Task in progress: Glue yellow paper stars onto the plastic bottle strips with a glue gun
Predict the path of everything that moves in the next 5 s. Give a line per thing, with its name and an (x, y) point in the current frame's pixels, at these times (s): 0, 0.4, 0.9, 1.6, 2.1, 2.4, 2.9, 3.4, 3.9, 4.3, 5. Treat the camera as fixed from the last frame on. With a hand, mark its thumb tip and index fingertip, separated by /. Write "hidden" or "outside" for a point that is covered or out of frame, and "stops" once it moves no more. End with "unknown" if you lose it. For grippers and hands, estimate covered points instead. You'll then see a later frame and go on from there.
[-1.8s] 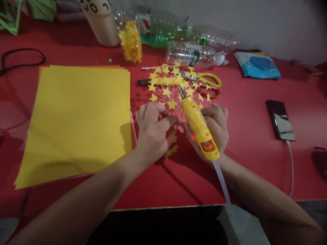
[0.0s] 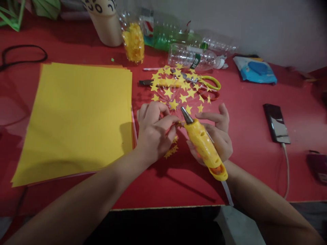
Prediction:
yellow hot glue gun: (204, 146) (226, 142) (244, 110) (245, 118) (245, 131) (242, 133) (212, 150) (208, 149) (225, 151) (214, 151) (210, 152)
yellow paper star: hidden hidden hidden hidden hidden hidden hidden hidden (190, 139) (173, 120) (172, 123)
left hand: (176, 119)/(178, 122) (170, 123)/(179, 118) (152, 113)/(150, 105) (177, 137)/(176, 141) (169, 137)/(172, 135) (170, 136)/(171, 138) (199, 148)/(185, 145) (206, 154)/(189, 149) (191, 144)/(182, 146) (172, 125)/(169, 128) (170, 127)/(171, 133)
right hand: (194, 134)/(189, 140) (202, 135)/(204, 140) (218, 118)/(213, 112) (220, 119)/(220, 120) (221, 131)/(224, 133) (220, 132)/(223, 135) (197, 147)/(201, 152) (194, 146)/(198, 150) (203, 149)/(205, 150) (197, 155)/(205, 159) (194, 153)/(206, 160)

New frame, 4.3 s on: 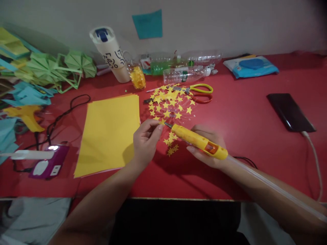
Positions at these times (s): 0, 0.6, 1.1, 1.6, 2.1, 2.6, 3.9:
yellow hot glue gun: (198, 141) (197, 143) (197, 142) (200, 137) (199, 138) (204, 125) (185, 126)
yellow paper star: (163, 122) (162, 125) (162, 124) (166, 126) (179, 143) (184, 127) (174, 127)
left hand: (163, 125)/(161, 128) (161, 127)/(162, 131) (162, 127)/(162, 131) (165, 131)/(164, 134) (175, 145)/(175, 144) (164, 129)/(167, 127) (173, 131)/(176, 126)
right hand: (185, 145)/(193, 149) (184, 146)/(195, 151) (184, 145)/(195, 151) (186, 139)/(193, 144) (183, 140)/(185, 143) (188, 126)/(190, 129) (179, 128)/(178, 130)

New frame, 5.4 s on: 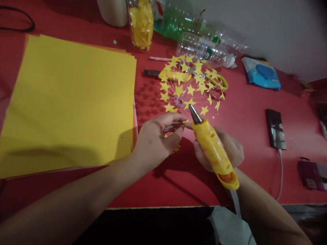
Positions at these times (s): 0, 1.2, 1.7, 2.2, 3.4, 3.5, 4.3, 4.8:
yellow hot glue gun: (214, 151) (251, 136) (258, 126) (265, 117) (235, 135) (223, 138) (235, 146) (224, 152)
yellow paper star: (186, 122) (181, 116) (181, 116) (181, 116) (181, 116) (181, 116) (181, 116) hidden
yellow paper star: hidden hidden hidden hidden hidden hidden (197, 139) (181, 114)
left hand: (184, 130)/(188, 123) (169, 120)/(176, 112) (161, 106)/(161, 112) (170, 135)/(171, 132) (177, 135)/(178, 136) (186, 138)/(183, 140) (196, 143)/(190, 142) (181, 119)/(178, 119)
right hand: (196, 142)/(194, 142) (223, 129)/(220, 125) unknown

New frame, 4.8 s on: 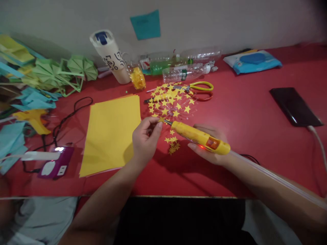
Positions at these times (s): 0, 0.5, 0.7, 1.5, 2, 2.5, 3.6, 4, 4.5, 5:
yellow hot glue gun: (198, 137) (196, 137) (197, 137) (197, 138) (197, 137) (202, 136) (199, 123) (192, 124) (192, 121) (187, 121)
yellow paper star: (161, 120) (162, 121) (162, 121) (162, 122) (165, 122) (183, 138) hidden hidden (176, 125) (177, 124)
left hand: (161, 123)/(161, 124) (163, 124)/(164, 126) (163, 124)/(163, 126) (163, 124)/(163, 127) (161, 125)/(165, 128) (182, 140)/(177, 143) (171, 128)/(173, 120) (173, 126)/(176, 124) (174, 128)/(177, 123) (174, 128)/(178, 124)
right hand: (185, 142)/(197, 147) (184, 141)/(195, 147) (185, 141)/(195, 147) (183, 143)/(194, 147) (186, 140)/(196, 145) (186, 136)/(192, 141) (184, 126)/(186, 129) (180, 126)/(182, 126) (180, 124)/(181, 124) (182, 121)/(181, 122)

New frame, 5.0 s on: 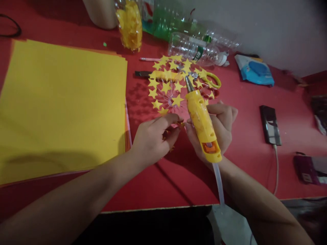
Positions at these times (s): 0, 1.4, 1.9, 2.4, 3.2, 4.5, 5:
yellow hot glue gun: (203, 125) (221, 138) (227, 147) (219, 136) (209, 122) (206, 128) (199, 136)
left hand: (176, 127)/(180, 122) (173, 129)/(177, 116) (167, 127)/(166, 128) (171, 128)/(174, 135) (176, 128)/(177, 134) (182, 123)/(180, 125) (182, 125)/(181, 130)
right hand: (196, 123)/(191, 123) (192, 133)/(196, 133) (202, 136)/(203, 141) unknown

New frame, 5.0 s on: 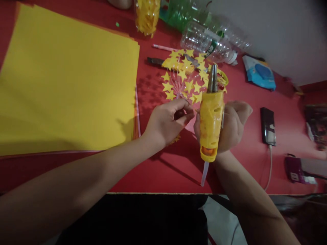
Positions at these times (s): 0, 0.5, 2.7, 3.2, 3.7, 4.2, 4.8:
yellow hot glue gun: (212, 122) (214, 127) (254, 91) (246, 98) (258, 98) (264, 105) (267, 119)
plastic bottle strip ornament with yellow stars: (190, 80) (190, 81) (182, 91) (181, 87) (176, 84) (202, 83) (202, 83)
left hand: (192, 114)/(191, 118) (192, 114)/(191, 119) (167, 63)/(163, 66) (178, 47)/(173, 66) (158, 43)/(158, 59) (181, 133)/(180, 136) (170, 126)/(171, 119)
right hand: (205, 117)/(201, 119) (205, 119)/(198, 124) (227, 95)/(229, 96) (225, 104)/(226, 99) (236, 102)/(237, 98) (242, 106)/(230, 112) (242, 118)/(234, 123)

